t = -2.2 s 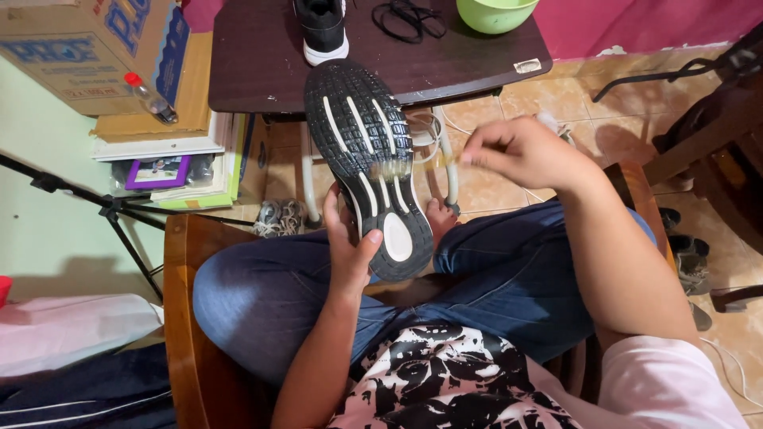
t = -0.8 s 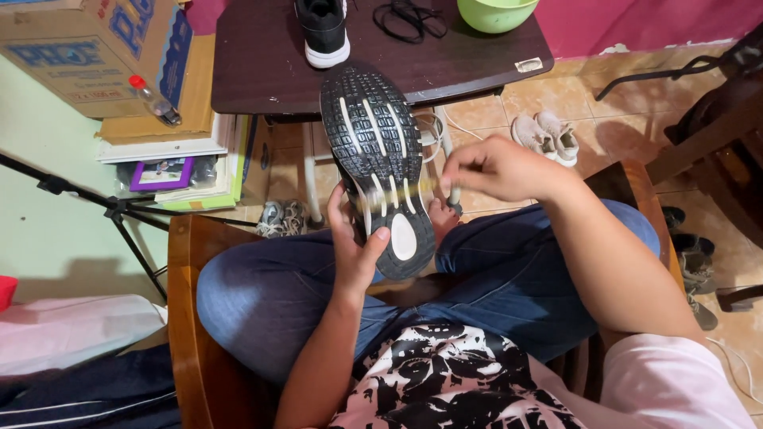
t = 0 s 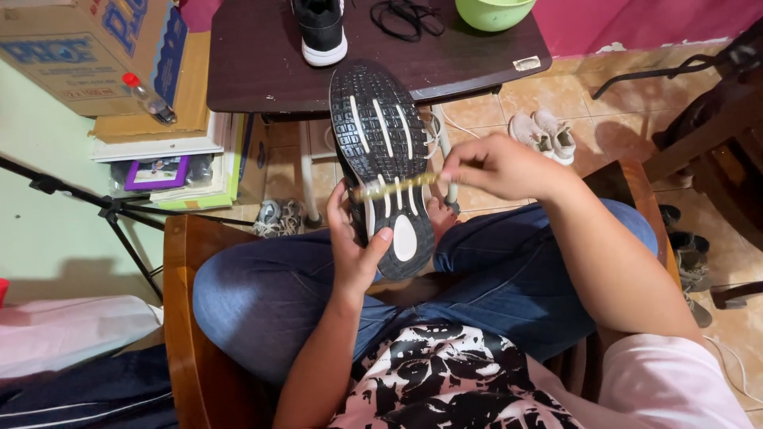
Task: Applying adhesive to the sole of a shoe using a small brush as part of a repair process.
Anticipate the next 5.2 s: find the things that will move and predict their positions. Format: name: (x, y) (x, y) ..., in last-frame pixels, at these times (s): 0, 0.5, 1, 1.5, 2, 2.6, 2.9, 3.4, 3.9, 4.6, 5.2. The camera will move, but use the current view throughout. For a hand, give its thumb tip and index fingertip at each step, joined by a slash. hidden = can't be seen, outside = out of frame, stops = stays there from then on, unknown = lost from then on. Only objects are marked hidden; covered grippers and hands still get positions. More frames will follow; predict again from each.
yellow toothbrush: (418, 180) (423, 180) (422, 199) (426, 184) (426, 184) (428, 191) (427, 182) (427, 190) (430, 170) (422, 187) (421, 192)
right hand: (441, 179)/(447, 184) (447, 176)/(454, 180) (442, 191)/(448, 194) (448, 181)/(454, 185) (451, 179)/(457, 183) (451, 182)/(458, 186) (450, 175)/(457, 179) (450, 184)/(457, 187) (455, 167)/(462, 174) (440, 182)/(447, 185) (441, 184)/(450, 189)

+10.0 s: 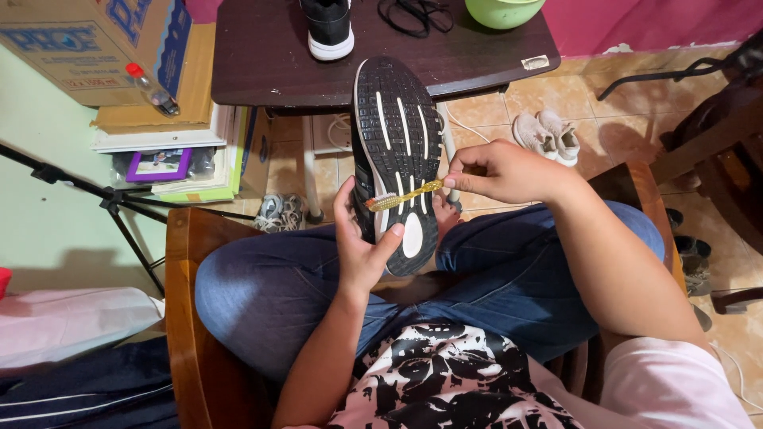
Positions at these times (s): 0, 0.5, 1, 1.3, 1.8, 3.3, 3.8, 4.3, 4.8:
black sneaker with white-striped sole: (396, 158) (396, 158) (390, 160) (385, 158) (373, 158) (362, 159) stops
yellow toothbrush: (426, 188) (425, 188) (424, 169) (418, 175) (433, 188) (442, 193) (440, 194) (440, 196) (439, 175)
left hand: (404, 227)/(351, 178) (403, 227)/(350, 177) (398, 228)/(346, 178) (390, 225)/(344, 178) (379, 221)/(334, 178) (368, 219)/(327, 180) stops
right hand: (443, 182)/(454, 185) (441, 183)/(452, 188) (449, 166)/(458, 173) (441, 172)/(449, 176) (457, 181)/(464, 184) (462, 188)/(471, 190) (460, 188)/(469, 190) (462, 192)/(472, 195) (462, 172)/(470, 177)

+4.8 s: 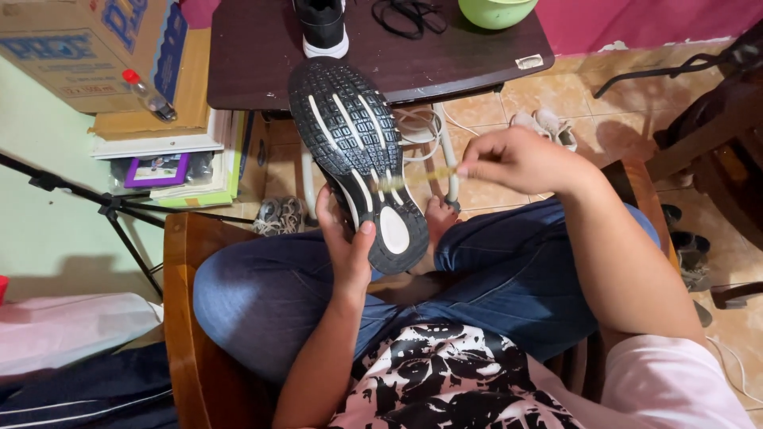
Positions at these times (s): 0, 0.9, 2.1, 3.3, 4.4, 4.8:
black sneaker with white-striped sole: (360, 160) (363, 159) (373, 159) stops
yellow toothbrush: (435, 175) (432, 197) (429, 190) (426, 191) (427, 191) (460, 123)
left hand: (370, 219)/(322, 182) (373, 221)/(326, 182) (379, 231)/(339, 179) stops
right hand: (458, 172)/(466, 177) (454, 193)/(465, 196) (451, 184)/(462, 190) (444, 189)/(456, 192) stops

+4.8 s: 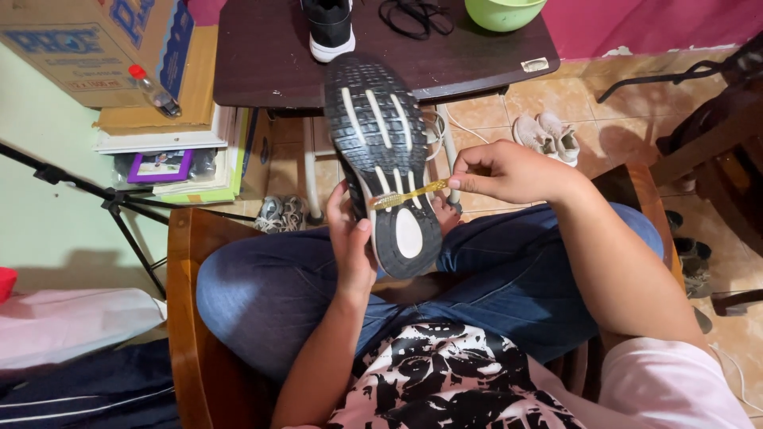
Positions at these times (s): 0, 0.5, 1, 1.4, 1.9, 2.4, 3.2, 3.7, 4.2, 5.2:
black sneaker with white-striped sole: (380, 160) (316, 168) (282, 185) (278, 175) (272, 193) (280, 162) (245, 41) (290, 53) (296, 55) (304, 60)
yellow toothbrush: (466, 123) (511, 36) outside outside outside outside (435, 80) (426, 113) (432, 122) (449, 124)
left hand: (368, 220)/(341, 181) (321, 226)/(308, 191) (304, 247)/(288, 209) (290, 241)/(277, 200) (292, 254)/(272, 218) (276, 212)/(269, 183) (205, 90)/(199, 67) (238, 92)/(229, 72) (245, 93)/(236, 73) (253, 98)/(246, 74)
right hand: (449, 183)/(461, 187) (525, 66)/(530, 53) outside outside (559, 5)/outside outside (474, 94)/(473, 70) (467, 116)/(462, 106) (472, 126)/(470, 115) (496, 128)/(491, 117)

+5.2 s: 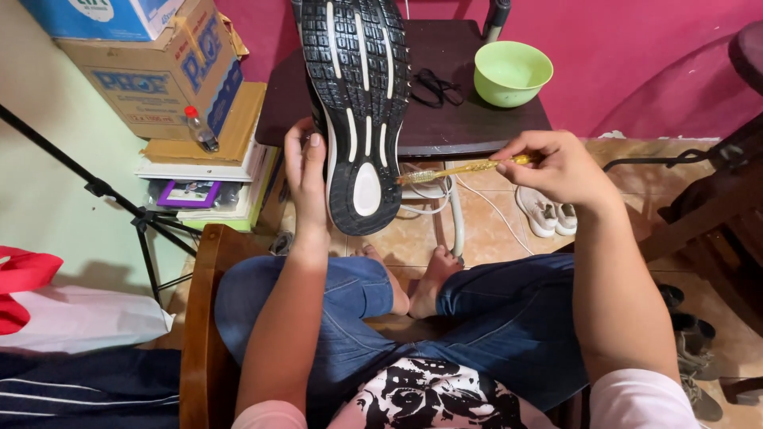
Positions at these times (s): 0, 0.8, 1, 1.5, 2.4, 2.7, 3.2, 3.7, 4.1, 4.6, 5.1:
black sneaker with white-striped sole: (358, 110) (386, 116) (390, 117) (391, 117) (373, 115) (361, 111) (352, 110) (361, 115) (366, 134) (365, 154) (362, 155)
yellow toothbrush: (465, 168) (461, 177) (457, 186) (456, 168) (462, 169) (462, 171) (461, 176) (457, 179) (454, 186) (441, 199) (452, 175)
left hand: (316, 132)/(311, 115) (344, 139)/(331, 121) (346, 141)/(334, 124) (347, 142)/(335, 126) (336, 137)/(322, 122) (324, 133)/(314, 118) (314, 138)/(311, 121) (321, 138)/(321, 126) (323, 146)/(328, 131) (320, 150)/(322, 132) (315, 150)/(316, 131)
right hand: (502, 174)/(499, 166) (490, 180)/(488, 171) (488, 187)/(485, 180) (485, 174)/(484, 166) (495, 173)/(492, 165) (490, 175)/(486, 165) (490, 179)/(488, 168) (485, 182)/(480, 170) (485, 183)/(478, 178) (475, 195)/(467, 188) (485, 174)/(480, 167)

